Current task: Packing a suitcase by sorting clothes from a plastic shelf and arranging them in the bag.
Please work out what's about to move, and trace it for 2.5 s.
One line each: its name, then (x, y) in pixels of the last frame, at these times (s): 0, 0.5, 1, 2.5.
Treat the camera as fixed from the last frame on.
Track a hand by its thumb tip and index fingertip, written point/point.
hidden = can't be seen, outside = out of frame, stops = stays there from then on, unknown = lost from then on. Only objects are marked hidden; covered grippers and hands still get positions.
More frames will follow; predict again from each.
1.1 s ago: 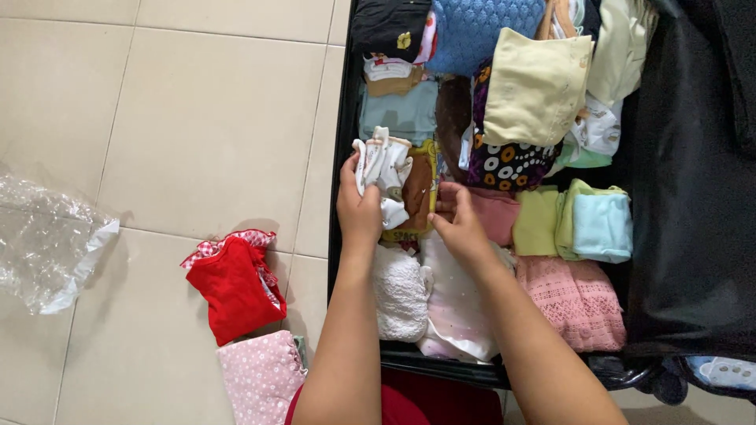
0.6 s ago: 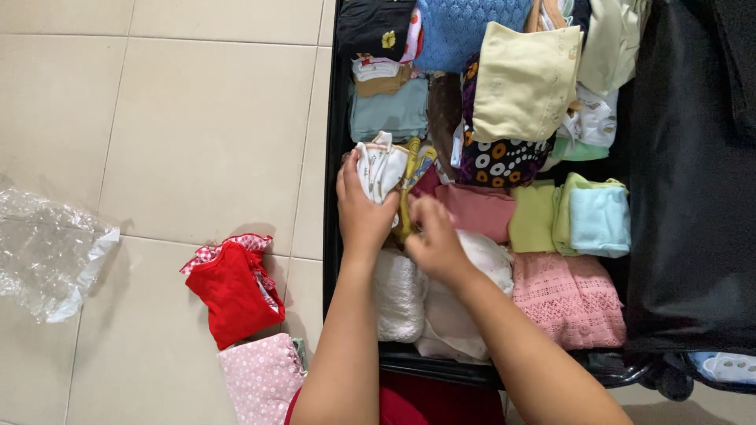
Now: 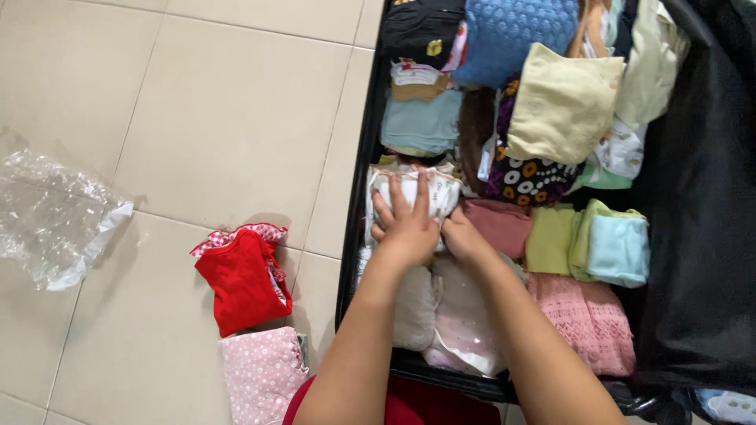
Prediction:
left hand: (440, 220)/(422, 170) (425, 208)/(428, 186) (437, 214)/(438, 196) (452, 207)/(445, 199)
right hand: (438, 216)/(437, 197) (440, 220)/(446, 189) (455, 140)/(449, 95) (461, 73)/(434, 6)

